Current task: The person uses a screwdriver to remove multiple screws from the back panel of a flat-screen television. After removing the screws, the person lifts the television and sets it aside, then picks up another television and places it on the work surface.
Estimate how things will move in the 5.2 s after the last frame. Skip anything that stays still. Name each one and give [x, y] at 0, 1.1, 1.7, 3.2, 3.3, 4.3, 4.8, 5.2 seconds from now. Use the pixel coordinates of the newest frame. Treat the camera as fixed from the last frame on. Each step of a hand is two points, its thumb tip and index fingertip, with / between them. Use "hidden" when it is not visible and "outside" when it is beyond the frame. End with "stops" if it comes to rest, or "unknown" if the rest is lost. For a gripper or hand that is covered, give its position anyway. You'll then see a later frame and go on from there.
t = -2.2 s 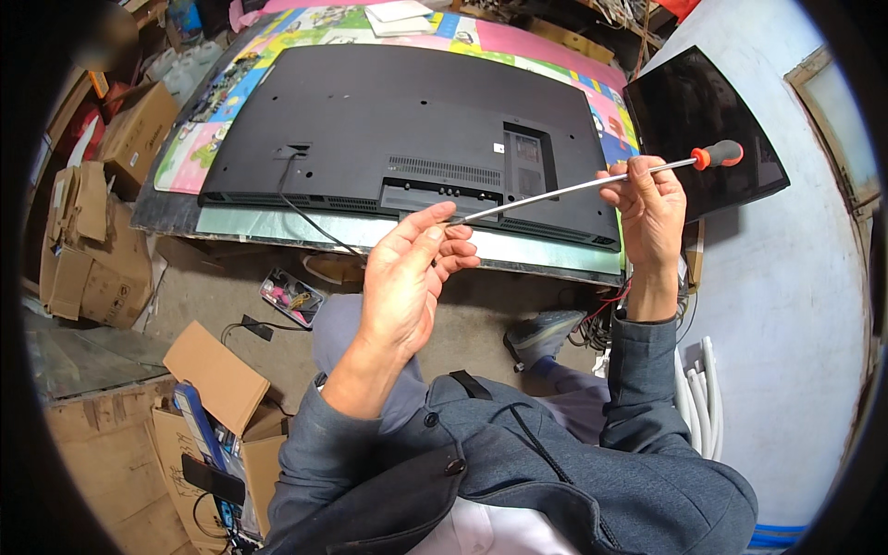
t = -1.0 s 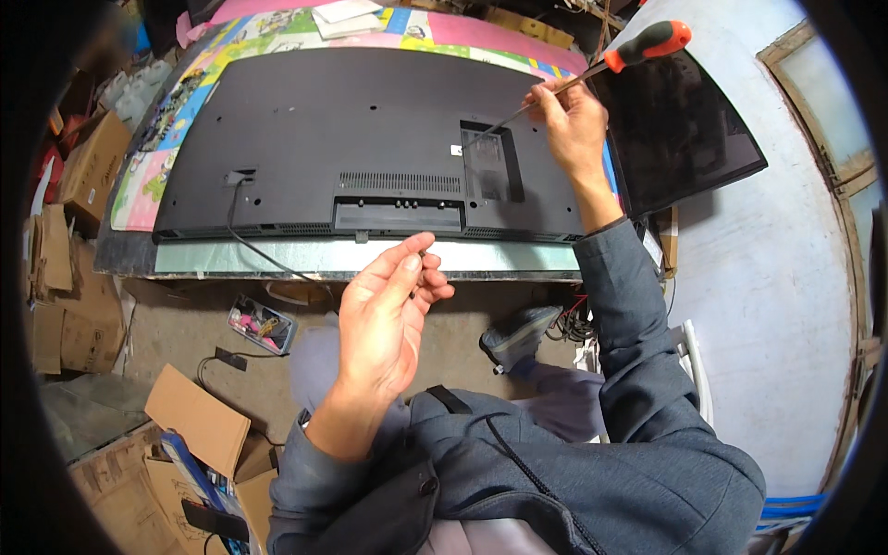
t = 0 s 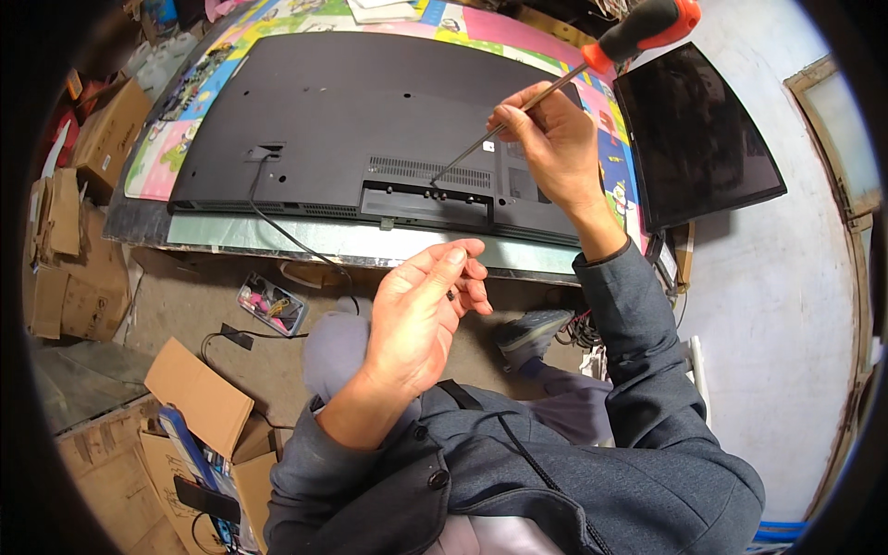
long screwdriver with red and black handle: [566, 79] [495, 86] [495, 86] [643, 166] [643, 176] [632, 216] [643, 252] [662, 207]
handful of small black screws: [452, 296] [422, 275] [424, 275] [412, 277] [411, 277] [408, 277] [409, 276] [416, 279]
left hand: [456, 251]/[478, 246] [400, 232]/[442, 219] [407, 249]/[446, 218] [410, 242]/[435, 217] [409, 240]/[435, 217] [404, 236]/[430, 215] [400, 237]/[427, 215] [395, 230]/[434, 220]
right hand: [507, 109]/[507, 111] [476, 93]/[482, 99] [478, 94]/[484, 95] [700, 147]/[681, 139] [700, 156]/[683, 149] [676, 204]/[667, 198] [657, 248]/[672, 244] [671, 195]/[675, 190]

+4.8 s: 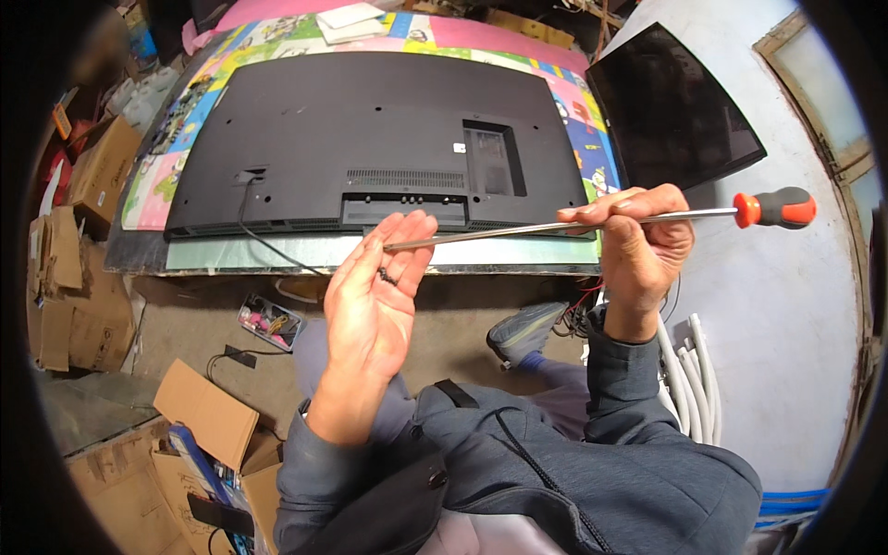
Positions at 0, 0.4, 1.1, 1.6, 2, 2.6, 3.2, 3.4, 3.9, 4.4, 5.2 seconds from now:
long screwdriver with red and black handle: [599, 223] [618, 179] [557, 64] [514, 65] [508, 59] [515, 68] [571, 41] [588, 71] [607, 136] [609, 149] [602, 154]
handful of small black screws: [384, 275] [392, 278] [412, 283] [411, 284] [401, 283] [398, 275] [408, 274] [402, 273] [377, 277] [381, 276] [384, 272]
left hand: [372, 239]/[397, 217] [368, 233]/[404, 221] [390, 238]/[432, 230] [391, 238]/[431, 231] [378, 241]/[417, 227] [377, 245]/[411, 213] [394, 257]/[416, 216] [391, 247]/[415, 217] [360, 228]/[383, 234] [362, 229]/[380, 234] [365, 232]/[388, 222]
right hand: [614, 217]/[628, 212] [625, 165]/[629, 160] [519, 84]/[521, 87] [500, 68]/[497, 68] [488, 57]/[491, 65] [499, 61]/[500, 65] [538, 46]/[534, 45] [585, 59]/[575, 52] [652, 116]/[638, 103] [662, 130]/[650, 115] [647, 133]/[635, 120]

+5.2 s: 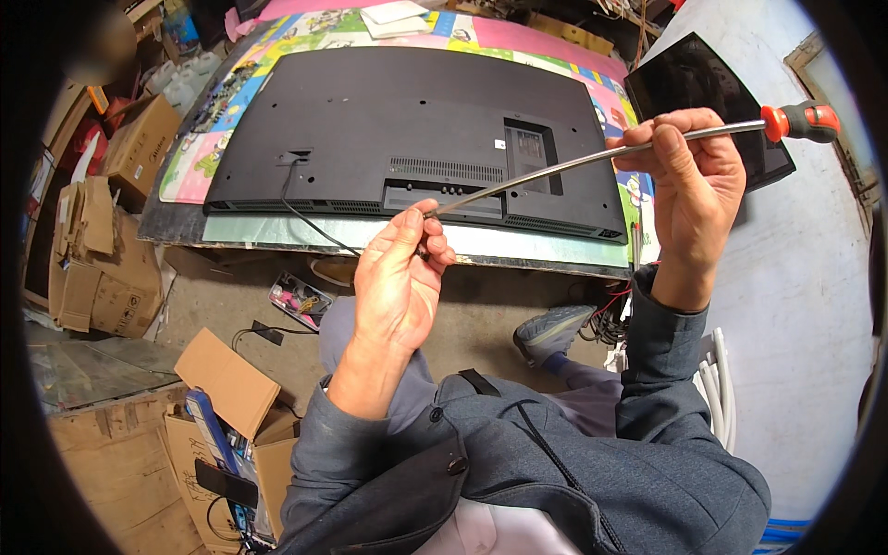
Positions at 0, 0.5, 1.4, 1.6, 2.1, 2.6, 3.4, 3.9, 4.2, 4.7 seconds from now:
long screwdriver with red and black handle: [631, 148] [647, 153] [615, 120] [605, 118] [587, 103] [591, 102] [639, 102] [645, 144] [640, 158] [649, 160]
left hand: [407, 211]/[429, 204] [404, 208]/[434, 202] [418, 236]/[431, 205] [413, 230]/[431, 204] [410, 226]/[431, 203] [424, 239]/[441, 199] [423, 209]/[449, 203] [411, 208]/[439, 202] [416, 216]/[437, 199] [414, 213]/[426, 206]
right hand: [673, 130]/[662, 118] [675, 139]/[667, 127] [580, 136]/[582, 139] [569, 139]/[569, 139] [552, 124]/[556, 128] [563, 124]/[564, 125] [619, 102]/[617, 97] [691, 132]/[680, 118] [686, 142]/[676, 129] [707, 149]/[699, 131]

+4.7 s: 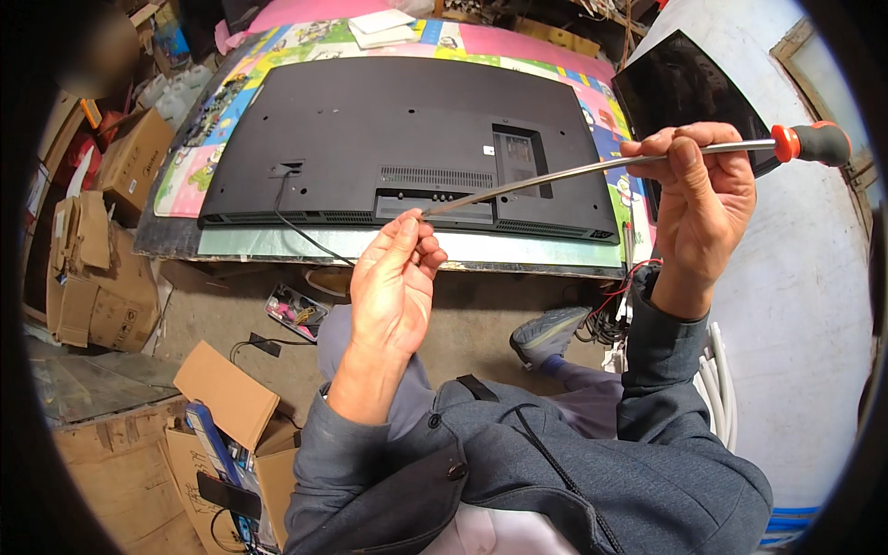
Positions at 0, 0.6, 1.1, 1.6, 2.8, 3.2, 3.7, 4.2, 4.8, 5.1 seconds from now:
long screwdriver with red and black handle: [633, 160] [631, 162] [662, 172] [702, 165] [668, 142] [670, 145] [668, 144] [678, 144] [651, 160] [649, 164]
left hand: [405, 221]/[417, 214] [409, 220]/[423, 212] [415, 222]/[436, 212] [421, 228]/[438, 221] [427, 227]/[437, 218] [428, 226]/[436, 221] [415, 219]/[435, 228] [427, 218]/[447, 230] stops
right hand: [691, 145]/[682, 128] [679, 147]/[671, 134] [690, 162]/[685, 147] [680, 165]/[681, 166] [649, 147]/[649, 149] [646, 152]/[651, 153] [646, 153]/[648, 153] [670, 140]/[669, 143] [725, 142]/[709, 135] [724, 146]/[711, 139]

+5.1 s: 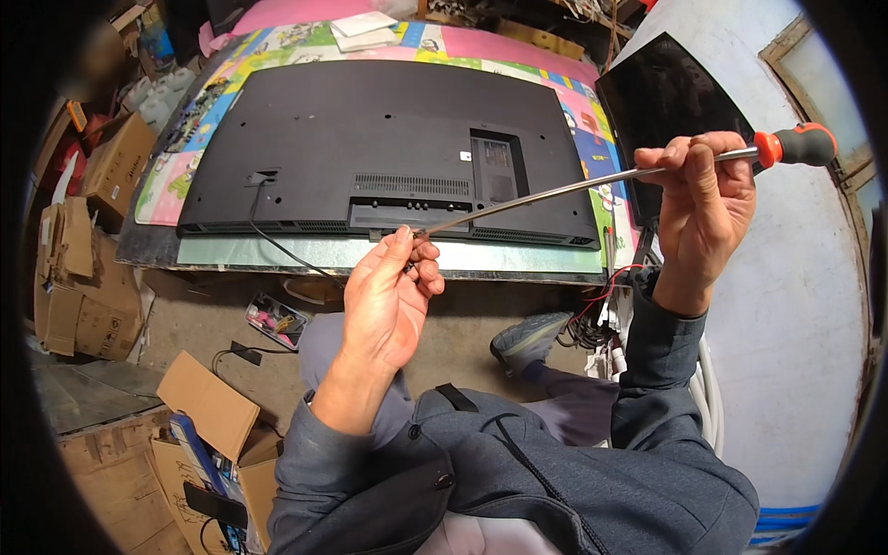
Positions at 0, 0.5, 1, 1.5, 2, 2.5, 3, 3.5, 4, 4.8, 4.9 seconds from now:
long screwdriver with red and black handle: [627, 173] [637, 192] [649, 170] [622, 80] [602, 67] [603, 67] [601, 65] [600, 65] [596, 66] [613, 49] [614, 49]
left hand: [396, 229]/[414, 237] [393, 227]/[408, 237] [391, 226]/[419, 223] [426, 246]/[443, 229] [425, 243]/[447, 248] [434, 250]/[453, 243] [439, 252]/[457, 245] [433, 249]/[450, 239] [443, 250]/[457, 240] [394, 229]/[413, 257] [392, 229]/[411, 257]
right hand: [709, 155]/[695, 146] [695, 177]/[690, 167] [677, 154]/[671, 151] [610, 78]/[612, 84] [588, 72]/[591, 76] [590, 69]/[587, 66] [588, 69]/[594, 79] [588, 72]/[594, 76] [585, 72]/[585, 73] [606, 46]/[607, 51] [607, 40]/[604, 42]

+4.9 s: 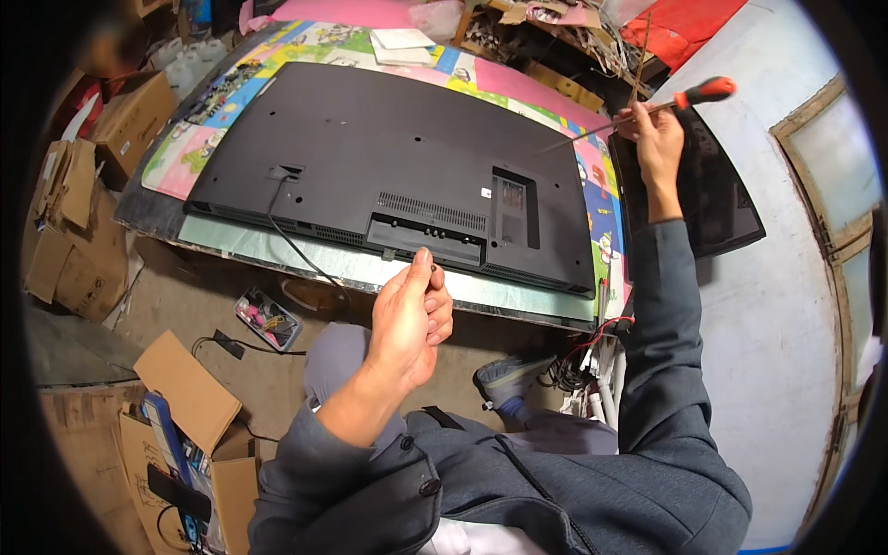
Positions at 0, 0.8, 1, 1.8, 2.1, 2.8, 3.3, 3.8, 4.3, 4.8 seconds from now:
long screwdriver with red and black handle: [641, 115] [626, 194] [626, 194] [681, 216] [690, 169] [648, 164] [641, 157] [640, 161] [650, 167] [647, 169]
left hand: [421, 253]/[436, 283] [426, 251]/[438, 286] [428, 251]/[440, 285] [421, 244]/[453, 279] [440, 275]/[458, 264] [445, 254]/[463, 278] [442, 253]/[463, 277] [439, 265]/[459, 272] [459, 264]/[470, 278] [480, 281]/[484, 276]
right hand: [637, 105]/[633, 107] [686, 163]/[670, 164] [687, 163]/[670, 163] [692, 206]/[688, 201] [682, 167]/[681, 170] [640, 163]/[642, 167] [632, 157]/[632, 160] [633, 163]/[636, 164] [642, 162]/[641, 167] [640, 164]/[644, 173]

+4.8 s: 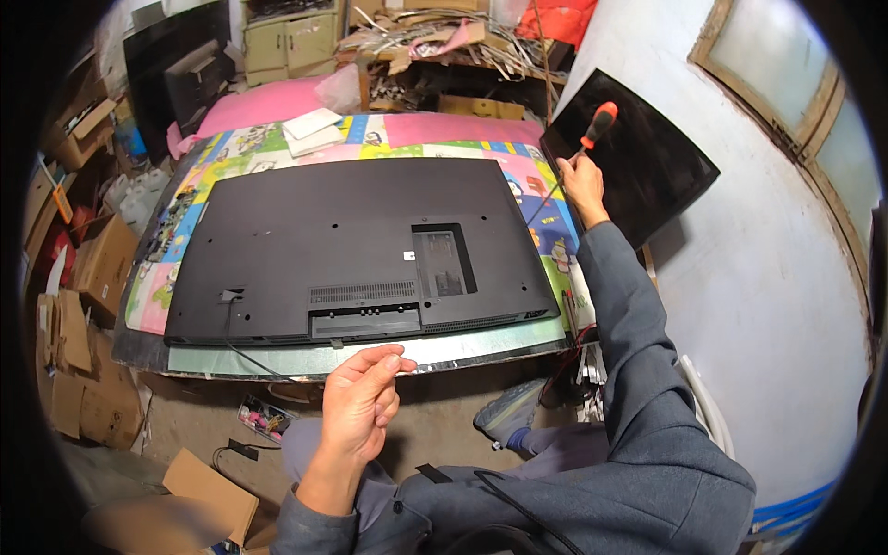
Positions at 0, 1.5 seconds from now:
long screwdriver with red and black handle: [572, 162] [518, 256]
left hand: [391, 358]/[398, 351] [350, 333]/[369, 351]
right hand: [562, 162]/[570, 168] [561, 218]/[559, 219]

